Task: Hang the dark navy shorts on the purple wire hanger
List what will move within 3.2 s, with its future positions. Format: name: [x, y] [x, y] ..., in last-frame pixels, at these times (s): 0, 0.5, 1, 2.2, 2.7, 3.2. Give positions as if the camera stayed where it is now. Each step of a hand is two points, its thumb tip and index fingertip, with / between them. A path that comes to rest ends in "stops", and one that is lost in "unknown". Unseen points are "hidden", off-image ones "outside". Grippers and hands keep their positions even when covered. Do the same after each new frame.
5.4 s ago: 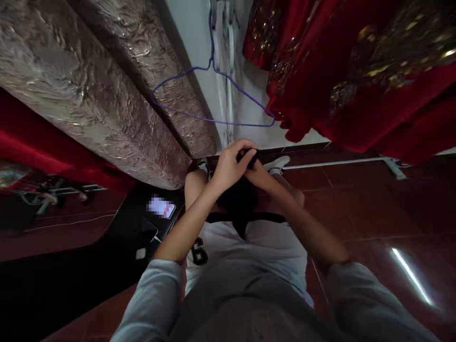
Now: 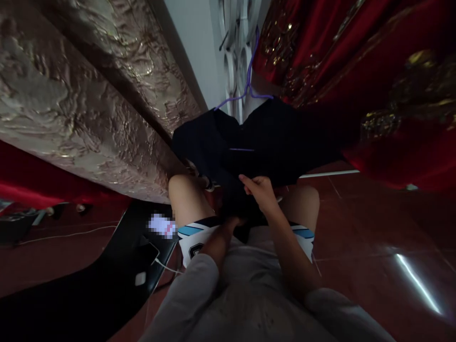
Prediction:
dark navy shorts: [246, 152] [247, 157] [248, 152] [238, 163] [244, 153] [259, 157]
right hand: [238, 177]/[245, 194] [234, 170]/[242, 187] [242, 185]/[245, 202] [257, 136]/[253, 154] [249, 160]/[253, 169] [247, 188]/[251, 195]

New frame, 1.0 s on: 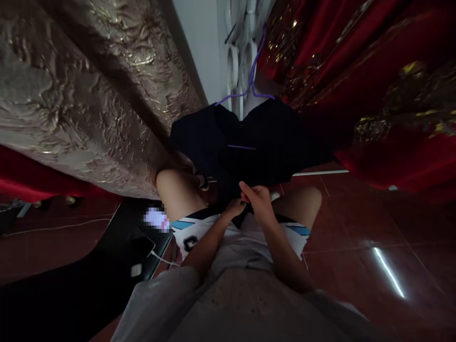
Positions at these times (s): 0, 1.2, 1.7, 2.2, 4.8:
dark navy shorts: [246, 150] [238, 161] [243, 151] [257, 155] [237, 185]
left hand: [255, 199]/[252, 196] [255, 187]/[257, 179] [231, 143]/[228, 142] [199, 161]/[200, 166] unknown
right hand: [240, 182]/[242, 199] [258, 136]/[253, 153] [248, 158]/[251, 167] [246, 185]/[249, 193] [240, 151]/[241, 153]

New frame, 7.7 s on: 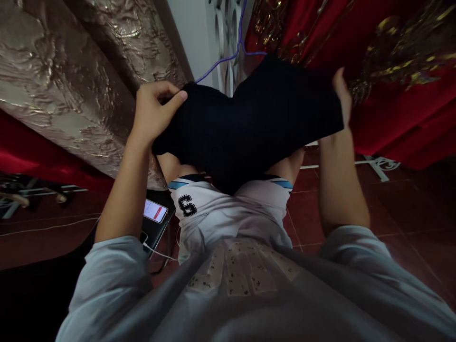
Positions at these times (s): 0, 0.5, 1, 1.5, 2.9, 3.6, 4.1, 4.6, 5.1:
dark navy shorts: [246, 123] [248, 113] [206, 169] [228, 133] [229, 122] [228, 124] [224, 126] [237, 121] [254, 126]
purple wire hanger: [237, 68] [246, 28] [192, 157] [205, 84] [231, 83] stops
left hand: [184, 93]/[178, 101] [210, 65]/[230, 65] [176, 185]/[194, 182] [172, 81]/[167, 68] [229, 153]/[223, 138] [229, 163]/[230, 163] [233, 164]/[231, 168] [240, 102]/[236, 105] [203, 143]/[207, 151]
right hand: [317, 64]/[303, 77] [294, 129]/[294, 109] [248, 135]/[250, 111] [287, 60]/[287, 81] [226, 152]/[230, 168] [226, 159]/[225, 166] [238, 69]/[231, 102] [240, 116]/[239, 130] [237, 136]/[236, 147]

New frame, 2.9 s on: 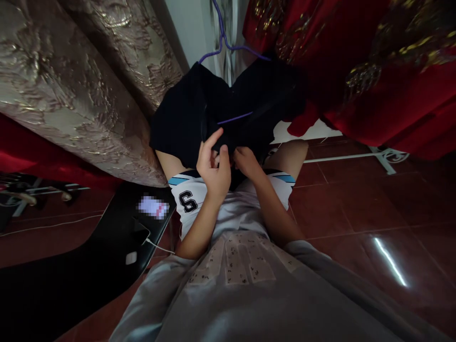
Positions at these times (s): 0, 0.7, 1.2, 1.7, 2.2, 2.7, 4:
dark navy shorts: [228, 114] [226, 116] [222, 118] [235, 112] [254, 117] [227, 162] [227, 143]
left hand: [227, 146]/[220, 131] [229, 157]/[230, 157] [233, 159]/[231, 162] [237, 89]/[233, 94] [202, 137]/[206, 145] [227, 127]/[228, 129] [169, 130]/[161, 138]
right hand: [225, 146]/[229, 162] [225, 153]/[225, 161] [235, 52]/[228, 90] [238, 106]/[238, 122] [236, 129]/[235, 140] [217, 154]/[217, 151] [248, 107]/[261, 116]

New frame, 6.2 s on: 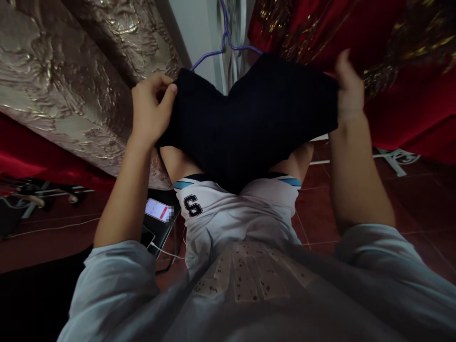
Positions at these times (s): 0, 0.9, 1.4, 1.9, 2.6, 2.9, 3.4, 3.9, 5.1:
dark navy shorts: [242, 122] [235, 111] [224, 138] [241, 208] [249, 120] [234, 129] [236, 131] [236, 128] [240, 116]
purple wire hanger: [228, 62] [215, 41] [155, 90] [246, 138] [280, 45] [238, 60] stops
left hand: [178, 85]/[176, 91] [167, 94]/[160, 64] [156, 85]/[160, 94] [257, 124]/[280, 93] [157, 97]/[175, 109] [157, 114]/[160, 112] [200, 149]/[187, 138] [197, 152]/[185, 143] [241, 140]/[242, 133]

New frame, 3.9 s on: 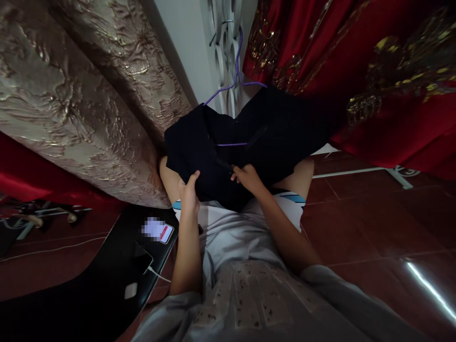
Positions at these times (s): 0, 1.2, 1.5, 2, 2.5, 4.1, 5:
dark navy shorts: [235, 147] [238, 139] [244, 136] [241, 136] [233, 140] [238, 184] [235, 181]
left hand: [198, 171]/[187, 162] [241, 160]/[241, 153] [240, 132]/[241, 133] [235, 137]/[232, 135] [160, 117]/[171, 120] [232, 163]/[231, 168] [209, 195]/[201, 189]
right hand: [230, 165]/[232, 179] [243, 121]/[242, 135] [241, 131]/[240, 143] [235, 136]/[236, 149] [229, 167]/[234, 176] [248, 163]/[243, 170] [235, 160]/[242, 165]

